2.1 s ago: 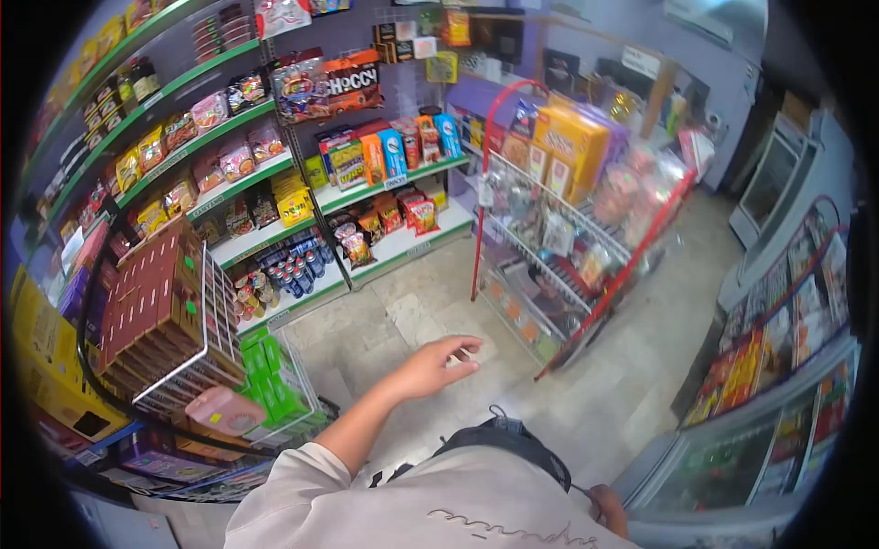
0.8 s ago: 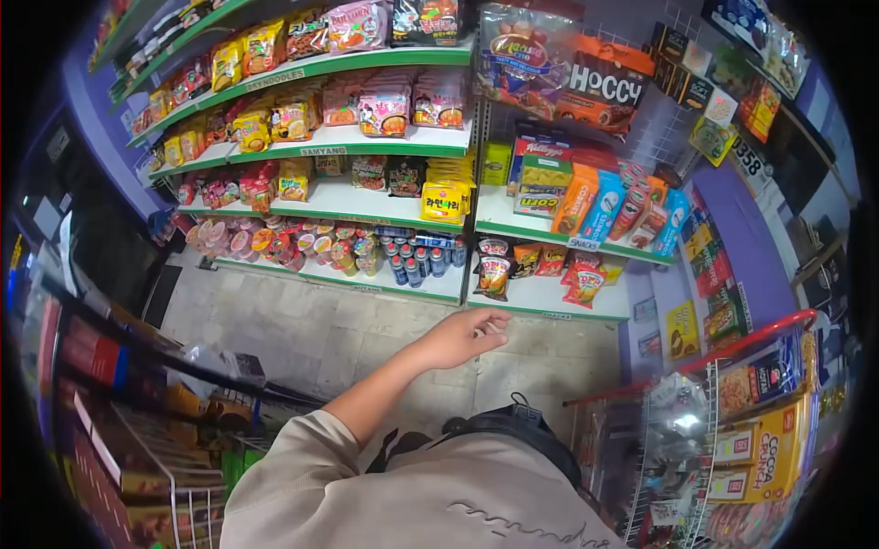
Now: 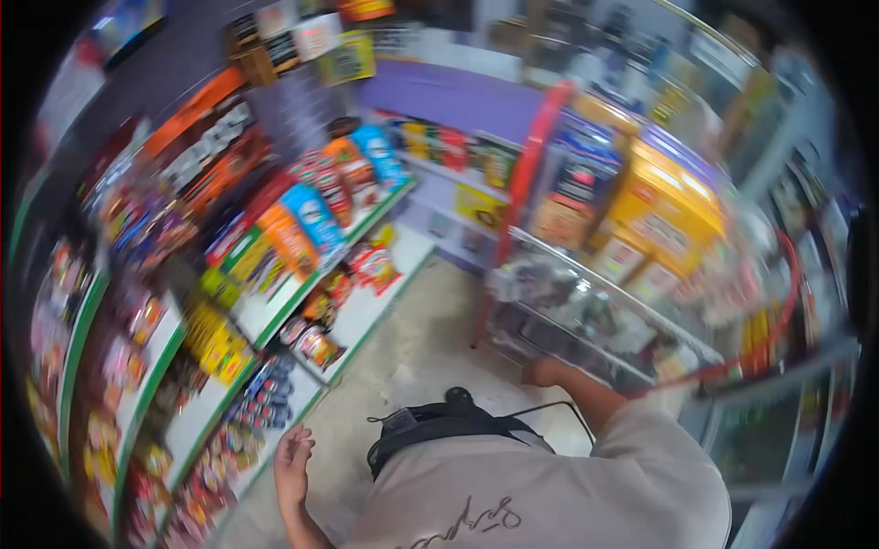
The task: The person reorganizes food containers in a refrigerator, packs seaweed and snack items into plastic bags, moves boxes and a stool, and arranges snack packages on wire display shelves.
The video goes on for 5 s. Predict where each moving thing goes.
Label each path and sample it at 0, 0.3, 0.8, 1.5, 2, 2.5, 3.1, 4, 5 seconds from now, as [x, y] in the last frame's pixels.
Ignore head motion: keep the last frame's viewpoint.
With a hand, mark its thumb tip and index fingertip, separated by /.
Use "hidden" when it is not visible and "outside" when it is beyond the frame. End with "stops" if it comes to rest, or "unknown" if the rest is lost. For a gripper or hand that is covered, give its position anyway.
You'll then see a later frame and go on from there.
left hand: [310, 443]/[305, 427] [378, 394]/[378, 376] [538, 401]/[538, 380] [730, 428]/[735, 416] [771, 424]/[770, 424] [803, 368]/[803, 364] [809, 283]/[809, 282] [757, 189]/[755, 187] [744, 128]/[745, 129]
right hand: [526, 379]/[533, 376] [604, 440]/[614, 443] [631, 477]/[634, 479] outside outside [736, 492]/[731, 499] [800, 362]/[799, 364] [787, 219]/[785, 220] [791, 149]/[793, 148]

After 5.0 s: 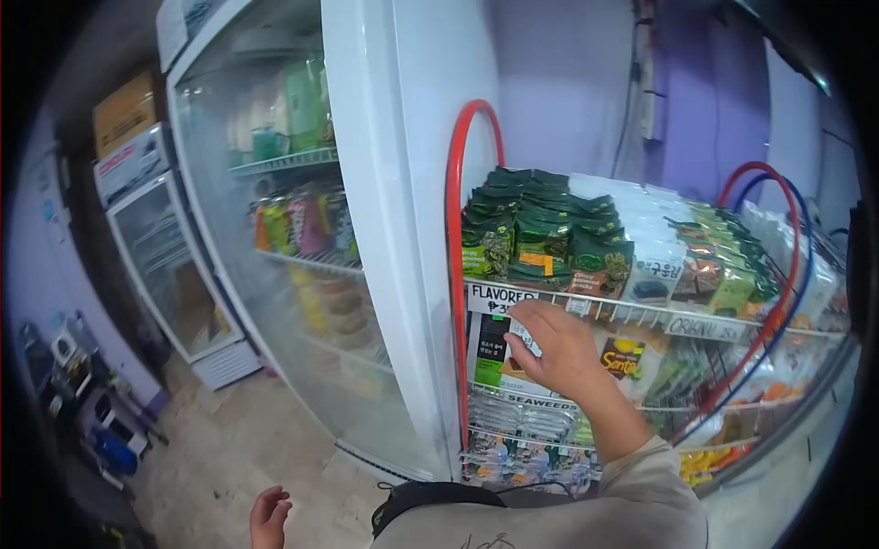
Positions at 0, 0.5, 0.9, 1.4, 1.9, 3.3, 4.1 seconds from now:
green and orange seaweed snack packet: [538, 259] [523, 251] [525, 254] [543, 254] [543, 254] [543, 254] [551, 254]
left hand: [287, 503]/[285, 489] [303, 464]/[310, 451] [319, 466]/[323, 453] [427, 452]/[435, 428] [595, 202]/[592, 188] [584, 231]/[561, 207] [551, 270]/[541, 233]
right hand: [518, 335]/[518, 313] [532, 254]/[529, 226] [534, 266]/[531, 241] [608, 289]/[606, 253] [614, 318]/[614, 286] [646, 290]/[656, 235] [607, 216]/[601, 208]

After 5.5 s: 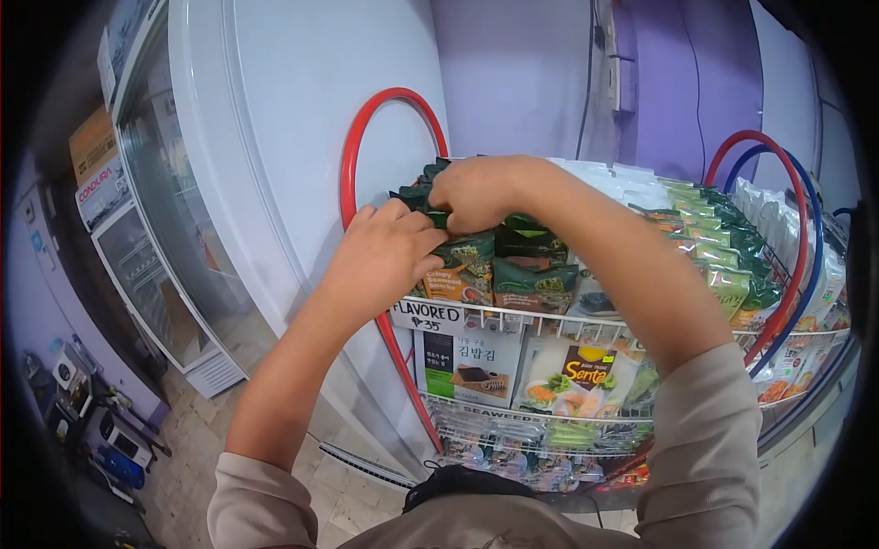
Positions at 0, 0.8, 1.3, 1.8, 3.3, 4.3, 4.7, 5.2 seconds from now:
green and brown seaweed snack packet: [533, 288] [530, 262] stops
left hand: [435, 268]/[442, 238] [458, 299]/[472, 246] [460, 325]/[471, 283] [472, 363]/[485, 317] [337, 490]/[337, 459] [345, 490]/[359, 460] [422, 467]/[427, 434] [638, 357]/[667, 290]
right hand: [463, 225]/[464, 216] [541, 262]/[549, 221] [555, 249]/[550, 229] [566, 238]/[575, 197] [460, 493]/[466, 471] [547, 510]/[564, 480] [634, 421]/[644, 389] [713, 346]/[739, 311]

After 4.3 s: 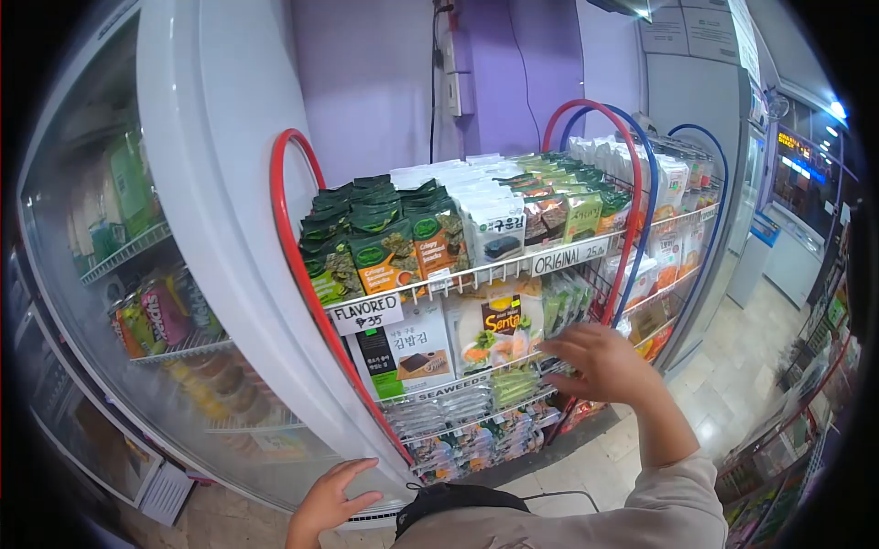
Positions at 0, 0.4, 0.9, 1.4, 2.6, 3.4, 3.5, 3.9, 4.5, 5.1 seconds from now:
left hand: [384, 498]/[377, 464] [433, 435]/[419, 408] [545, 261]/[545, 212] [558, 231]/[546, 181] outside unknown
right hand: [555, 380]/[550, 349] [565, 308]/[560, 283] [592, 243]/[599, 214] [584, 240]/[590, 198] outside/[396, 545] outside outside outside outside unknown

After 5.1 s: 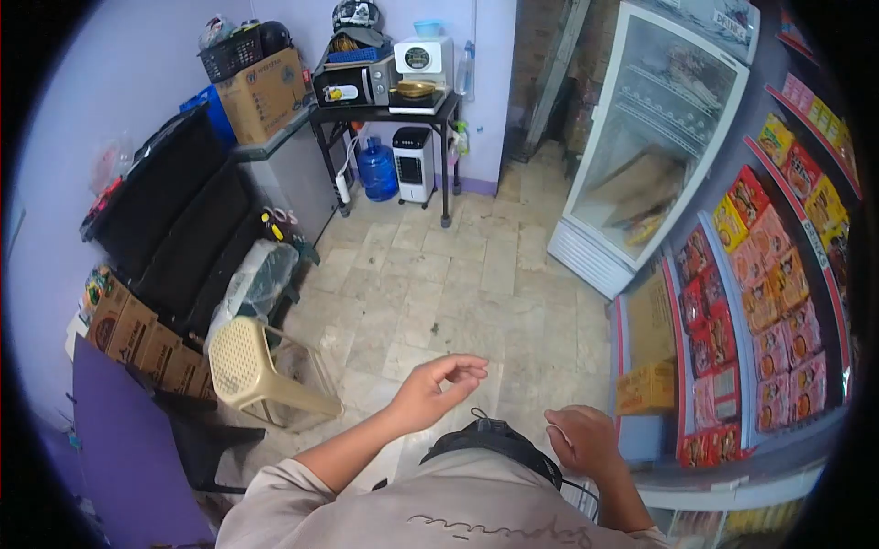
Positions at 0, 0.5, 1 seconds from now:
left hand: [475, 384]/[483, 364] [406, 182]/[408, 173] [370, 106]/[372, 110]
right hand: [554, 431]/[554, 418] [488, 177]/[486, 170] [420, 102]/[419, 100]

